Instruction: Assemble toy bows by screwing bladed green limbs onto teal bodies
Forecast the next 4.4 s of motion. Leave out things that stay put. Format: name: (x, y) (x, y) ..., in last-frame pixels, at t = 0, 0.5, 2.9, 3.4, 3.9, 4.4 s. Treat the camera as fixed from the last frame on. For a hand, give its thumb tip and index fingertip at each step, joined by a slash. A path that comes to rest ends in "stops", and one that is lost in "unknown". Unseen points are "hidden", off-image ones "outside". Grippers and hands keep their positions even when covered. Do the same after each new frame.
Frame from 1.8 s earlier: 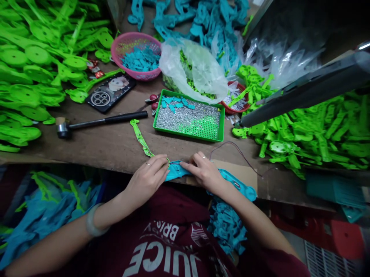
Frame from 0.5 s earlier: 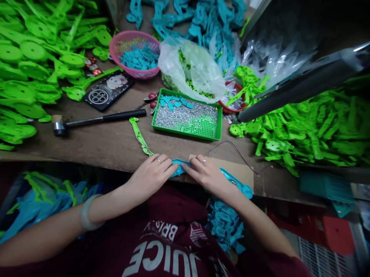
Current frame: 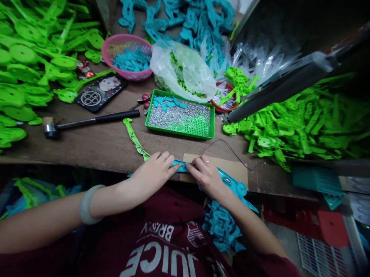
teal bow body: (221, 176) (222, 172) (209, 172) stops
translucent plastic blade: hidden hidden (197, 209) (98, 150) (116, 150) (129, 149)
left hand: (169, 170)/(179, 164) (174, 173)/(182, 165) (169, 196)/(185, 187) (93, 137)/(98, 144) (114, 141)/(118, 145) (130, 142)/(128, 148)
right hand: (191, 169)/(185, 165) (192, 173)/(185, 164) (179, 199)/(181, 185) (136, 147)/(140, 142) (137, 142)/(137, 145) (154, 152)/(155, 150)

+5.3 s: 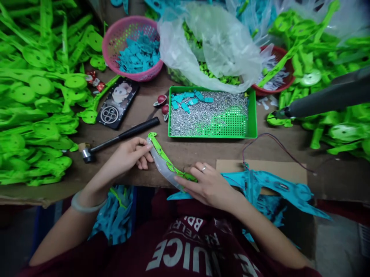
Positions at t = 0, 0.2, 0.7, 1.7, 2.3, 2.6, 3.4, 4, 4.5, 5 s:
green limb half, hollow side up: (166, 160) (166, 158) (166, 156) (168, 156) (169, 154) (172, 152) (173, 158) (160, 166) (147, 165) (41, 176)
translucent plastic blade: (162, 166) (162, 165) (161, 165) (162, 164) (162, 163) (164, 161) (166, 165) (163, 174) (158, 171) (125, 192)
left hand: (157, 145)/(150, 147) (155, 149)/(149, 151) (162, 154)/(155, 158) (157, 150)/(152, 158) (159, 150)/(152, 154) (161, 152)/(156, 148) (162, 134)/(149, 137) (159, 136)/(147, 140) (152, 148)/(154, 140) (150, 151)/(149, 136)
right hand: (185, 187)/(174, 178) (186, 187)/(175, 179) (187, 185)/(175, 179) (186, 185)/(175, 177) (186, 185)/(175, 176) (186, 185)/(175, 175) (185, 186)/(176, 178) (182, 190)/(177, 182) (182, 188)/(175, 180) (130, 139)/(125, 132)

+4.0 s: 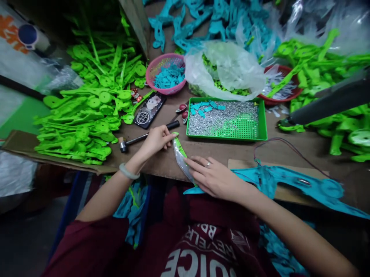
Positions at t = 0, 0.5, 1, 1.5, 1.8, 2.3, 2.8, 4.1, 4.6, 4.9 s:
green limb half, hollow side up: (182, 151) (172, 149) (124, 136) (124, 136) (124, 136) (124, 136) hidden hidden hidden hidden
translucent plastic blade: (182, 162) (177, 161) (157, 162) (157, 162) (157, 162) (157, 162) (172, 174) (189, 166) stops
green limb cover half with round hub: hidden hidden hidden hidden (148, 119) (175, 129) (190, 157) (200, 157) (204, 158) (192, 158)
left hand: (179, 135)/(169, 138) (173, 144)/(175, 139) (172, 145)/(171, 134) (161, 145)/(162, 139) (139, 147)/(162, 155) (189, 165)/(199, 163) (173, 166)/(179, 160) (198, 199)/(206, 200) unknown
right hand: (196, 182)/(191, 174) (196, 181)/(189, 173) (165, 127)/(161, 124) (101, 53)/(106, 62) (139, 134)/(137, 127) (192, 177)/(183, 155) (198, 186)/(195, 168) (219, 184)/(213, 177) (218, 187)/(215, 177) (194, 173)/(209, 176)

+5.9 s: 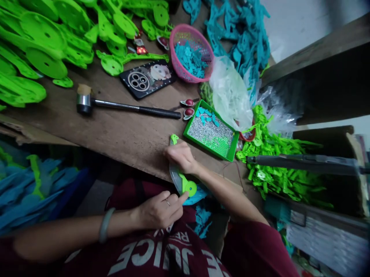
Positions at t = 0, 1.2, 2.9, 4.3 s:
gray electric screwdriver: (304, 163) (292, 139) hidden hidden
left hand: (181, 214)/(176, 211) (216, 159)/(216, 147) (188, 189)/(195, 185) (187, 195)/(188, 196)
right hand: (171, 144)/(178, 160) (263, 136)/(264, 130) unknown

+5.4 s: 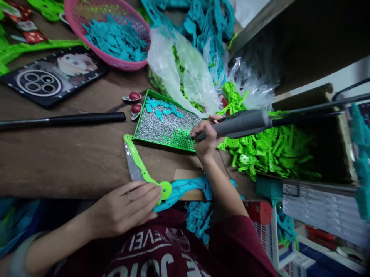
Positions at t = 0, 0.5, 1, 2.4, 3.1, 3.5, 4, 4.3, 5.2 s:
teal bow body: (199, 185) (199, 185) (199, 185) (199, 185) (199, 185) (199, 185) (199, 185) (199, 185) (177, 199)
translucent plastic blade: (133, 167) (133, 167) (133, 167) (133, 167) (133, 167) (133, 167) (133, 167) (133, 167) (82, 181)
green limb cover half with round hub: (142, 166) (142, 166) (142, 166) (142, 166) (142, 166) (142, 166) (142, 166) (142, 166) (93, 177)
gray electric screwdriver: (237, 125) (239, 157) (172, 218) (159, 93) (141, 100) (154, 107) (157, 95) hidden (267, 164)
left hand: (152, 206)/(161, 196) (148, 206)/(161, 196) (143, 209)/(153, 206) (151, 206)/(160, 195) (151, 205)/(160, 195) (150, 205)/(159, 196) (150, 204)/(159, 196) (132, 201)/(146, 190) (159, 199)/(165, 188)
right hand: (208, 124)/(213, 119) (211, 140)/(214, 128) (129, 198)/(128, 187) (112, 115)/(112, 97) (119, 120)/(127, 102) (124, 124)/(121, 103) (100, 127)/(113, 133) (161, 109)/(166, 88) (182, 176)/(182, 176)

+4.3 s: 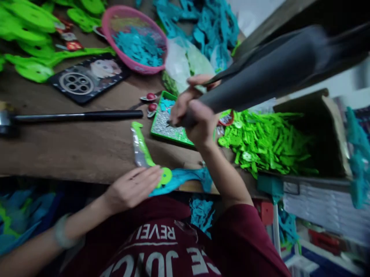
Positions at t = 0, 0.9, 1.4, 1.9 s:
teal bow body: (199, 176) (183, 185) (174, 173) (186, 179)
translucent plastic blade: (139, 152) (119, 160) (107, 151) (159, 178)
green limb cover half with round hub: (146, 152) (126, 159) (116, 151) (163, 178)
gray electric screwdriver: (260, 78) (264, 109) stops
thin red and blue wire: hidden (236, 175) (239, 187) (273, 209)
left hand: (151, 187)/(162, 178) (172, 189)/(178, 178) (165, 186)/(168, 169) (186, 191)/(200, 179)
right hand: (194, 102)/(195, 88) (195, 166)/(194, 167) (256, 194)/(250, 191) (324, 224)/(293, 225)

